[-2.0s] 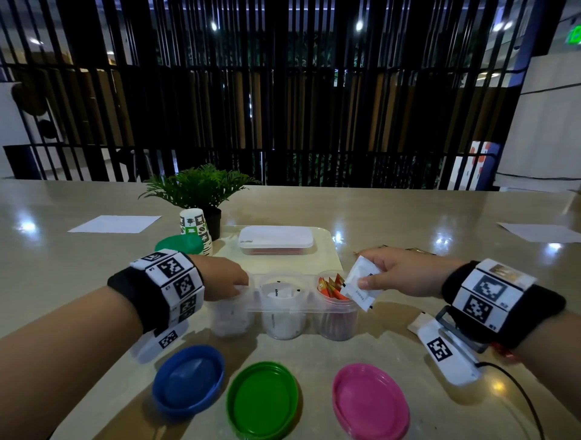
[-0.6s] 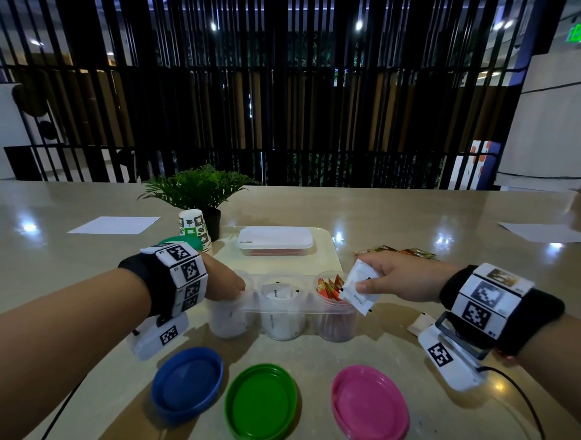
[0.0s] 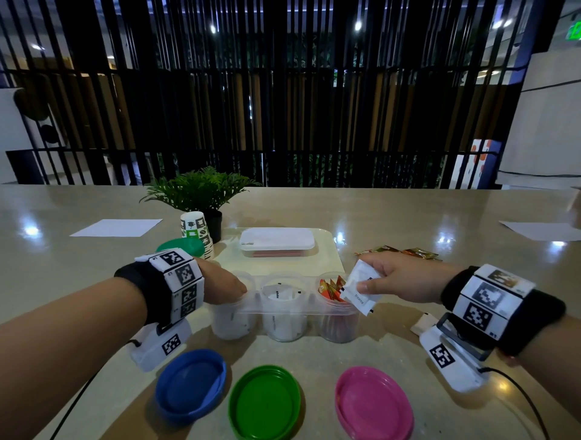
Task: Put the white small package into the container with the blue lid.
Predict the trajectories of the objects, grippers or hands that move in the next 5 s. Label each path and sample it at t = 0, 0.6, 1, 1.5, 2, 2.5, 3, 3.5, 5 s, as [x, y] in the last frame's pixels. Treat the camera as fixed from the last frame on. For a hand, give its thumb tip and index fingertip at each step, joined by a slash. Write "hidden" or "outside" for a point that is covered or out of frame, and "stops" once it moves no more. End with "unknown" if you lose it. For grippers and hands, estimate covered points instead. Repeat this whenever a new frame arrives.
small white packet: [361, 287] [360, 286] [360, 286] [353, 282] [352, 280] [256, 261] [230, 273] hidden hidden
left hand: [237, 288]/[230, 290] [240, 286]/[235, 280] [242, 297]/[236, 285] [247, 289]/[241, 299] [242, 295]/[245, 298] [228, 321]/[236, 313] [230, 316]/[233, 305] [229, 318]/[240, 295] [230, 320]/[242, 290]
right hand: [352, 286]/[352, 284] [351, 286]/[350, 284] [351, 286]/[348, 282] [345, 282]/[345, 280] [344, 278]/[342, 278] [262, 252]/[264, 257] [232, 274]/[239, 280] [236, 283]/[236, 281] [240, 265]/[240, 272]

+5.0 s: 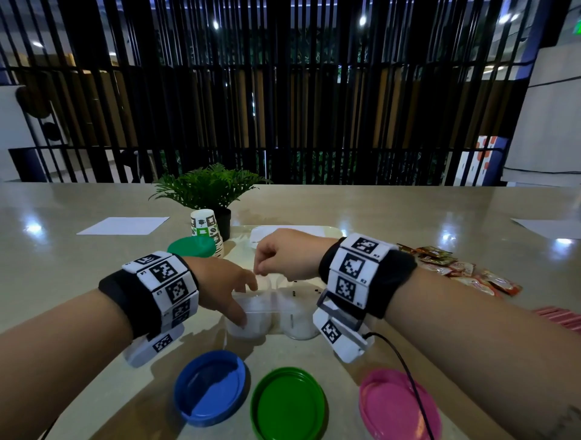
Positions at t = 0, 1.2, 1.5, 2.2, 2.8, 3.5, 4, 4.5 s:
small white packet: hidden [450, 331] [451, 333] [380, 242] [244, 261] hidden hidden hidden
left hand: [248, 321]/[257, 290] [244, 333]/[250, 308] [245, 332]/[250, 305] [253, 328]/[255, 301] [247, 305]/[251, 289] [251, 302]/[248, 289] [260, 313]/[263, 280] [262, 318]/[269, 260]
right hand: [258, 265]/[258, 272] [452, 336]/[448, 305] [447, 339]/[449, 319] [388, 241]/[372, 233] [251, 255]/[249, 259] [257, 283]/[257, 283] [305, 308]/[288, 261] [349, 308]/[332, 263]

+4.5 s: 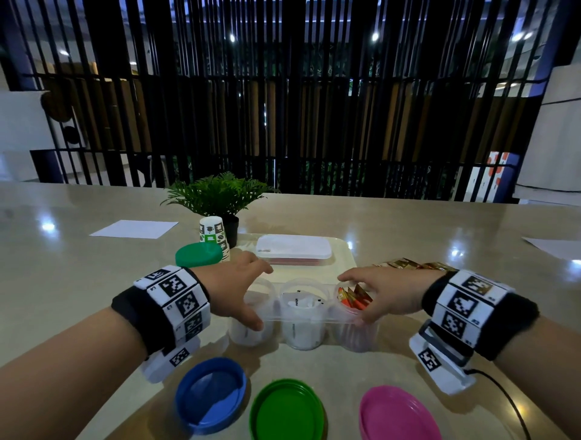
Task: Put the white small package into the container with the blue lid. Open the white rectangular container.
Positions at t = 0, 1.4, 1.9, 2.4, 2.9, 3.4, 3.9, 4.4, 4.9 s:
translucent rectangular container: [293, 259] [299, 258] [303, 260] [311, 268] [332, 236] [347, 229] [363, 282] [346, 269] [354, 227]
white rectangular lid: [293, 247] [302, 243] [302, 245] [310, 253] [332, 219] [354, 205] [371, 234] [354, 222] [364, 219]
left hand: [264, 328]/[274, 270] [286, 250]/[273, 239] [289, 271]/[280, 238] [288, 273]/[280, 257] [309, 252]/[313, 206] [330, 245]/[333, 180] [372, 233]/[349, 214] [352, 221]/[334, 217] [364, 196]/[372, 218]
right hand: [352, 322]/[337, 276] [353, 325]/[336, 277] [353, 320]/[333, 274] [354, 323]/[334, 276] [352, 303]/[348, 259] [378, 204]/[369, 213] [388, 189]/[371, 207] [348, 248]/[353, 201] [347, 234]/[358, 193]

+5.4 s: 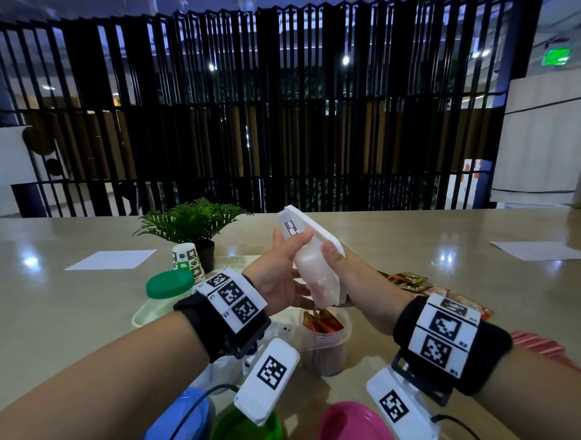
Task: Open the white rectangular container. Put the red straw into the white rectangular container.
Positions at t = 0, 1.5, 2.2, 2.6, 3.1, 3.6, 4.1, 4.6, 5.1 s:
translucent rectangular container: [310, 259] [316, 277] [316, 268] [323, 274] [362, 279] [381, 283] [399, 289] [399, 297] [398, 302]
white rectangular lid: [321, 236] [375, 245] [386, 337] [382, 350] [395, 367] stops
bunch of red straws: hidden hidden hidden hidden hidden hidden hidden [505, 349] [490, 322]
left hand: [315, 234]/[315, 247] [286, 274]/[286, 240] [289, 253]/[294, 226] [294, 254]/[295, 243] [329, 283]/[338, 261] [359, 291]/[356, 255] [381, 300]/[382, 266] [377, 301]/[380, 271] [375, 309]/[383, 277]
right hand: [322, 238]/[305, 231] [412, 229]/[397, 215] [427, 354]/[409, 335] [407, 366]/[395, 351] [421, 351]/[410, 344] [507, 318]/[490, 311] [539, 372]/[493, 344] [523, 361]/[507, 351] [503, 331]/[490, 327]

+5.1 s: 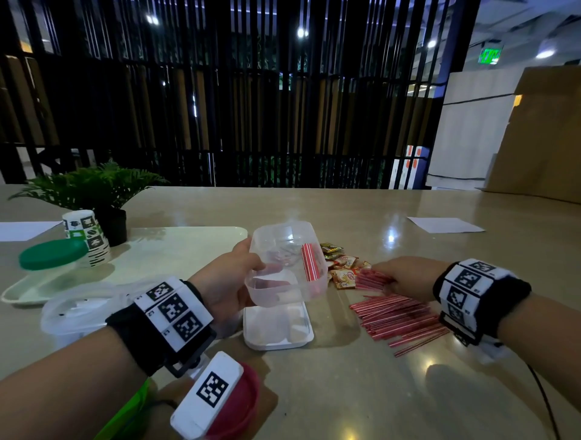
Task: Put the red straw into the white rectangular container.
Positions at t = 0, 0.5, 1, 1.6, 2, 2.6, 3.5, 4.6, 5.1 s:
translucent rectangular container: [287, 263] [300, 273] [311, 271] [300, 259] [298, 259] [300, 263] [289, 257] [290, 266] [292, 264]
bunch of red straws: [374, 280] [365, 237] [311, 236] [303, 264] [300, 264] [300, 267] [287, 262] [289, 270] [290, 269]
bunch of red straws: hidden hidden hidden hidden hidden hidden hidden [372, 297] [383, 258]
left hand: [262, 269]/[277, 240] [285, 276]/[283, 242] [310, 276]/[289, 225] [298, 262]/[279, 227] [287, 262]/[276, 226] [295, 271]/[278, 231] [279, 266]/[268, 226] [281, 274]/[269, 237] [282, 258]/[270, 236]
right hand: [383, 288]/[374, 285] [350, 231]/[351, 232] [293, 227]/[298, 233] [300, 247]/[306, 248] [310, 251]/[303, 243] [315, 263]/[301, 268] [381, 288]/[372, 281] [380, 296]/[374, 293] [377, 257]/[375, 260]

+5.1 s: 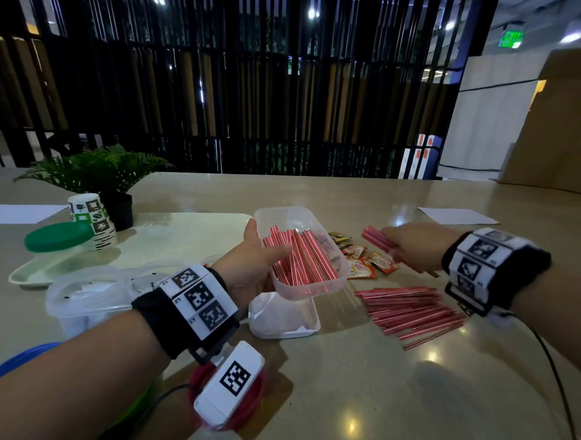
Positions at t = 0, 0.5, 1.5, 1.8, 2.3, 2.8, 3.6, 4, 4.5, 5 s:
translucent rectangular container: [300, 252] [316, 253] [315, 253] [294, 252] [299, 256] [300, 257] [301, 256] [299, 256] stops
bunch of red straws: [299, 257] [311, 259] hidden hidden hidden hidden hidden hidden hidden hidden
bunch of red straws: [395, 249] [337, 208] [318, 253] [298, 254] stops
bunch of red straws: hidden hidden hidden hidden hidden [387, 292] [381, 270] [398, 250] [372, 279] [372, 297]
left hand: [290, 246]/[278, 222] [296, 237]/[289, 209] [295, 240]/[283, 212] [276, 242]/[266, 220] [280, 245]/[272, 222] [281, 245]/[271, 222] [282, 245]/[273, 222] [281, 243]/[270, 222] [279, 246]/[271, 222] [277, 246]/[266, 221]
right hand: [389, 247]/[387, 250] [329, 201]/[328, 205] [322, 230]/[320, 225] [373, 235]/[371, 232] [405, 298]/[386, 278] [402, 291]/[381, 275] [401, 276]/[390, 271] [370, 247]/[388, 269] [344, 267]/[361, 296] [344, 312]/[351, 312]

